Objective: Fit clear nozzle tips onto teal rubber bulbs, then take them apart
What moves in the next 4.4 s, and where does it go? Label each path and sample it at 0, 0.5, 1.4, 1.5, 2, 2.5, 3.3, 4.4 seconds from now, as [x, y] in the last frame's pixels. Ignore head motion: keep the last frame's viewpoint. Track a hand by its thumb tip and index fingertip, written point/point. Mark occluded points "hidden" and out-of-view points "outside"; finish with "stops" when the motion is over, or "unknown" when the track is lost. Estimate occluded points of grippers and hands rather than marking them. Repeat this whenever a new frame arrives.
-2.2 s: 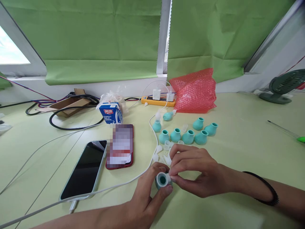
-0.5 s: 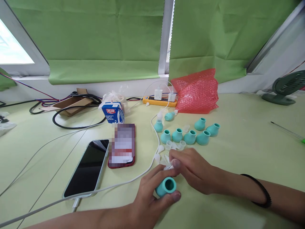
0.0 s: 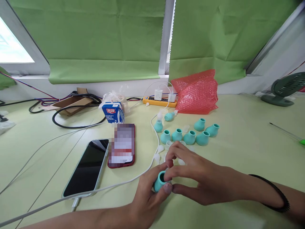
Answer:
teal rubber bulb: [160, 181] [187, 110] [185, 121] stops
clear plastic connector: [167, 167] [166, 168] [168, 165] [167, 164] [165, 167] [167, 169] [169, 173] [169, 175]
left hand: [169, 182]/[172, 165] [170, 170]/[165, 168] [165, 162]/[165, 164] [168, 165]/[165, 165] [170, 174]/[171, 166] [172, 174]/[172, 168] [174, 176]/[174, 171] [175, 176]/[173, 173]
right hand: [175, 188]/[168, 186] [192, 113]/[193, 113] [175, 173]/[168, 167] [172, 169]/[168, 167] [175, 175]/[168, 166] [175, 172]/[168, 168] [174, 174]/[170, 172] [178, 177]/[176, 180]

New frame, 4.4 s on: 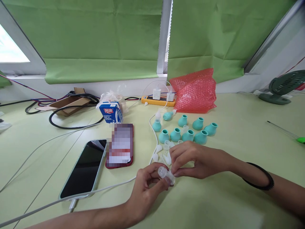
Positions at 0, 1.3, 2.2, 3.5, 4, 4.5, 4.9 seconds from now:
teal rubber bulb: [167, 116] [167, 116] [167, 116] [170, 100] [190, 178] [157, 184] [170, 211]
clear plastic connector: [166, 175] [165, 171] [168, 163] stops
clear plastic connector: [173, 112] [173, 112] [173, 112] hidden [174, 164] [160, 181] [178, 207]
clear nozzle tip: hidden hidden hidden hidden [164, 155] [161, 175] [191, 201]
left hand: [173, 176]/[170, 173] [169, 174]/[164, 170] [166, 183]/[170, 180] [161, 179]/[164, 172] [162, 172]/[163, 156] [166, 184]/[171, 180] [189, 211]/[183, 203]
right hand: [176, 177]/[174, 180] [169, 150]/[172, 152] [179, 142]/[177, 138] [173, 105]/[171, 100] [185, 181]/[194, 180] [185, 201]/[183, 177] [195, 212]/[199, 205]

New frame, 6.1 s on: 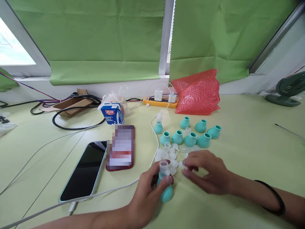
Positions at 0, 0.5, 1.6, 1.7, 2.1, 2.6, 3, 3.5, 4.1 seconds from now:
teal rubber bulb: [165, 190] [165, 205] [166, 206] [166, 206] [169, 208] [165, 194] [161, 191] [165, 194] [175, 218]
clear plastic connector: [164, 169] [169, 175] [168, 175] [168, 175] [169, 175] [162, 167] [169, 172] [181, 188] [186, 206]
left hand: [171, 177]/[170, 166] [171, 177]/[173, 187] [171, 173]/[168, 181] [172, 174]/[169, 182] [174, 180]/[169, 185] [165, 169]/[168, 176] [173, 179]/[166, 177] [185, 200]/[175, 194] outside/[184, 222]
right hand: [185, 168]/[185, 169] [178, 186]/[177, 182] [177, 180]/[175, 182] [176, 180]/[175, 182] [179, 182]/[178, 185] [184, 164]/[183, 168] [181, 153]/[180, 155] [179, 192]/[178, 184] [179, 207]/[198, 212]

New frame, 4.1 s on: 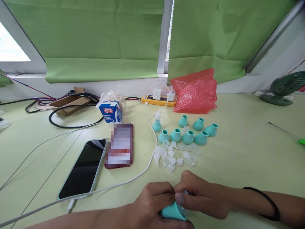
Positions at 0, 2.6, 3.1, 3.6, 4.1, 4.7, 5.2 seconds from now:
teal rubber bulb: [173, 211] [217, 146] stops
teal rubber bulb: [157, 127] [157, 127] [157, 127] [157, 127] [155, 121] [163, 192] [160, 185]
clear plastic connector: [183, 200] [191, 160] hidden hidden hidden hidden hidden
clear plastic connector: [158, 119] [158, 119] [158, 119] [158, 119] [162, 139] [170, 182] [162, 166]
clear nozzle tip: [158, 114] [158, 114] [158, 114] [158, 114] [158, 115] [176, 171] [173, 148]
left hand: outside/[182, 215] [171, 181]/[175, 182] [163, 177]/[173, 157] [165, 184]/[175, 168] [164, 189]/[176, 176] [174, 203]/[178, 184] [164, 176]/[168, 181]
right hand: [177, 201]/[195, 206] [215, 202]/[210, 189] [201, 212]/[171, 169] [186, 173]/[169, 154] [158, 118]/[158, 115] [170, 186]/[179, 183] [169, 148]/[183, 152]

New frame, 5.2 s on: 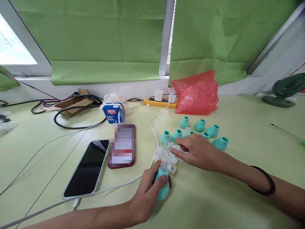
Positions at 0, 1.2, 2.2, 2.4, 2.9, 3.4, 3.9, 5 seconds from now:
teal rubber bulb: [163, 184] [165, 184] [168, 186] [169, 187] [167, 184] [169, 187] [163, 176] [161, 175]
clear plastic connector: [165, 165] [162, 164] [162, 167] [162, 167] [160, 163] [160, 165] [159, 167] [165, 172]
left hand: [167, 175]/[170, 180] [164, 168]/[167, 165] [163, 174]/[166, 171] [163, 173]/[167, 171] [164, 170]/[164, 171] [164, 171]/[162, 174] [162, 172]/[163, 170] [164, 177]/[164, 170]
right hand: [171, 148]/[185, 152] [171, 171]/[173, 168] [183, 172]/[204, 179] [174, 177]/[196, 183] [164, 170]/[162, 163] [166, 172]/[166, 171] [166, 176]/[163, 169] [172, 172]/[170, 175]

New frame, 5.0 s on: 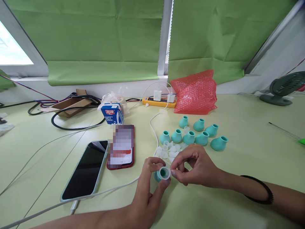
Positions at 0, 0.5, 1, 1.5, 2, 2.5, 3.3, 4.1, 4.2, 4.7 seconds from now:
teal rubber bulb: [160, 176] [159, 174] [158, 174] [160, 179] [159, 180] [166, 189] [172, 193] [164, 169] [165, 167] [179, 110]
clear plastic connector: [164, 173] [159, 165] [162, 167] [158, 162] [164, 161] [178, 179] [178, 152] hidden hidden hidden
left hand: [164, 178]/[164, 171] [163, 171]/[160, 169] [163, 171]/[163, 170] [159, 167]/[159, 166] [165, 170]/[167, 167] [182, 192]/[181, 187] [185, 203]/[183, 183] [167, 167]/[163, 160] [167, 167]/[162, 162] [168, 178]/[169, 152]
right hand: [171, 173]/[169, 176] [172, 172]/[172, 173] [169, 168]/[167, 170] [180, 153]/[180, 160] [171, 148]/[170, 152] [170, 175]/[184, 184] [172, 158]/[178, 154] [174, 185]/[162, 164] [171, 178]/[162, 164] [185, 111]/[188, 112]

